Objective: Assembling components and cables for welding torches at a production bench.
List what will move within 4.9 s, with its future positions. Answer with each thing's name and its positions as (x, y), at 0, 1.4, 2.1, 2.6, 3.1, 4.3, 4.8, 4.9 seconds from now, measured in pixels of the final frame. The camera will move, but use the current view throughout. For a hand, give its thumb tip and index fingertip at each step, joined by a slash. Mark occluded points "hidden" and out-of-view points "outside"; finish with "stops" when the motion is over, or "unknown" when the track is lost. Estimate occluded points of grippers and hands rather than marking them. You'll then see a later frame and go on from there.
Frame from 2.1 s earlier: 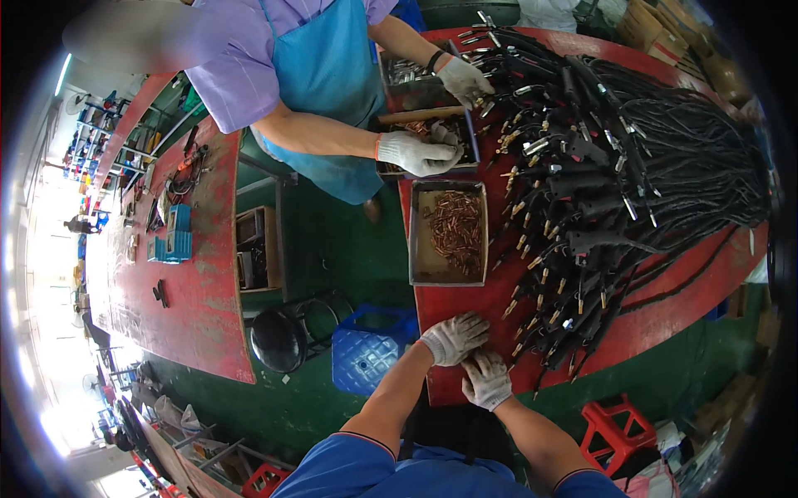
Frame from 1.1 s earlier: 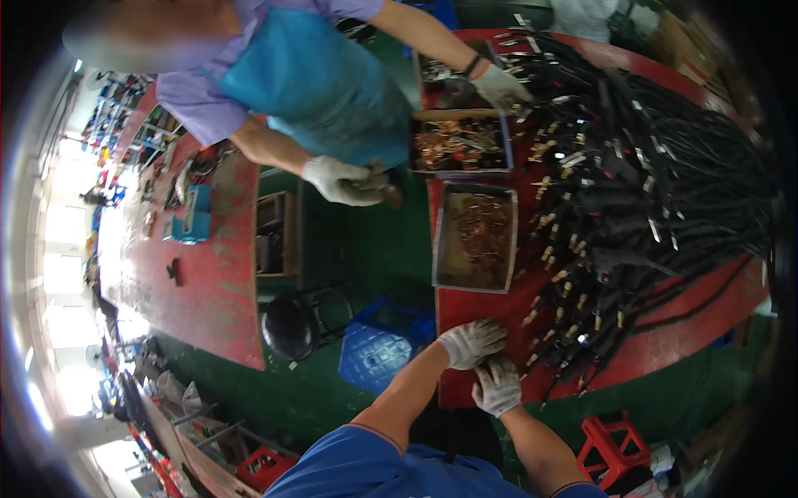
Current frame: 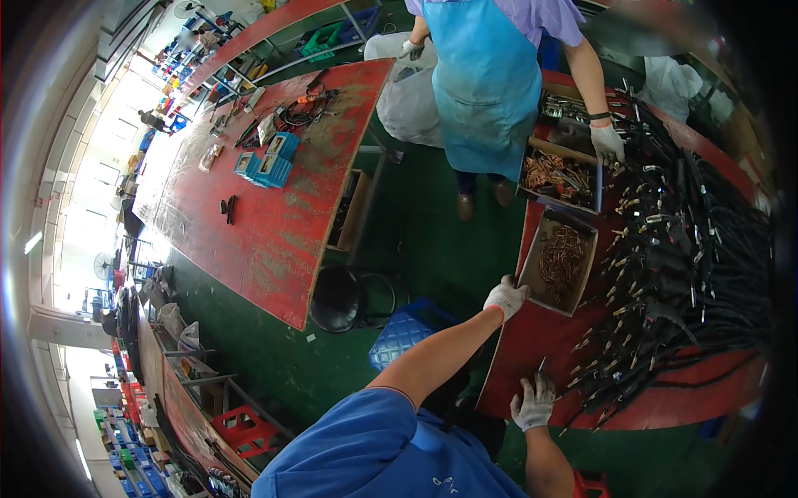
shallow cardboard box of copper tips: (557, 260) (302, 281) (282, 293) stops
left hand: (508, 282)/(490, 271) (312, 309)/(319, 300) (360, 298)/(350, 288) (538, 317)/(537, 309) (604, 301)/(598, 306) (586, 285)/(583, 292) (528, 313)/(535, 298) (528, 312)/(535, 298)

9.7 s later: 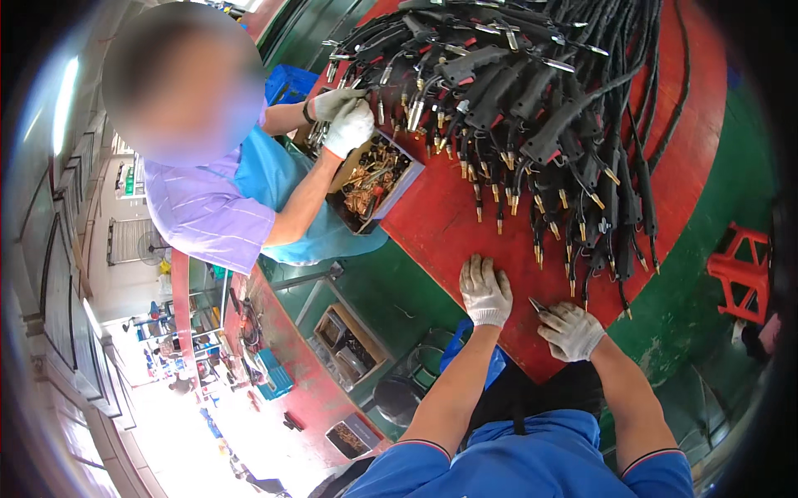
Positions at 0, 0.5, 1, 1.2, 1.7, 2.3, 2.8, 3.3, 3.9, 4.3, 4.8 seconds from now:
left hand: (500, 272)/(486, 257) (504, 272)/(490, 257) (504, 272)/(490, 258) (505, 272)/(490, 258) (505, 273)/(491, 258) (506, 280)/(491, 263) (510, 285)/(493, 266) (515, 285)/(498, 266) stops
right hand: (553, 343)/(544, 329) (556, 344)/(546, 330) (557, 344)/(546, 330) (557, 344)/(545, 330) (556, 344)/(544, 331) (556, 348)/(544, 334) (557, 353)/(545, 338) (561, 358)/(548, 340) stops

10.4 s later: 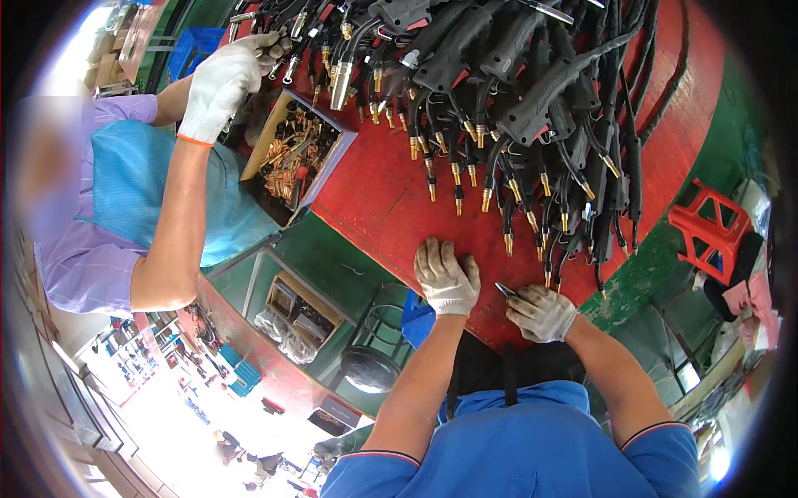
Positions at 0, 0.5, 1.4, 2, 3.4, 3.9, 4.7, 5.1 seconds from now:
left hand: (468, 257)/(447, 241) (466, 258)/(446, 240) (467, 255)/(446, 238) (408, 171)/(416, 167) (461, 207)/(447, 205) (459, 205)/(447, 208) (484, 235)/(485, 234) (501, 235)/(502, 241)

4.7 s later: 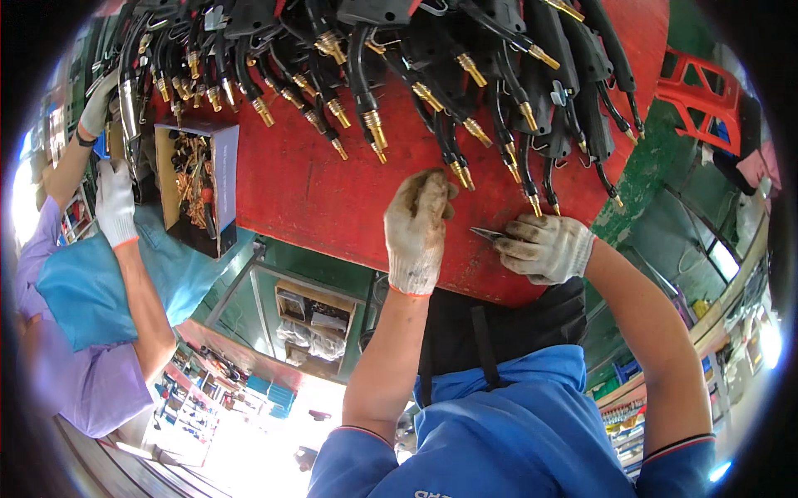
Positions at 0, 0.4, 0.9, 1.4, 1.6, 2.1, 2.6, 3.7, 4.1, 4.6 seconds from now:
left hand: (430, 174)/(435, 171) (451, 166)/(459, 172) (446, 166)/(455, 173) (424, 170)/(438, 170) (435, 167)/(445, 169) (440, 167)/(449, 171) (421, 179)/(437, 178) (428, 211)/(407, 196) (428, 207)/(408, 192) (425, 203)/(402, 189)
right hand: (532, 274)/(506, 257) (527, 275)/(504, 258) (524, 275)/(506, 258) (525, 276)/(504, 258) (524, 275)/(504, 257) (526, 277)/(504, 258) (525, 277)/(505, 259) (530, 267)/(509, 253) (526, 262)/(507, 252) (522, 259)/(506, 252)

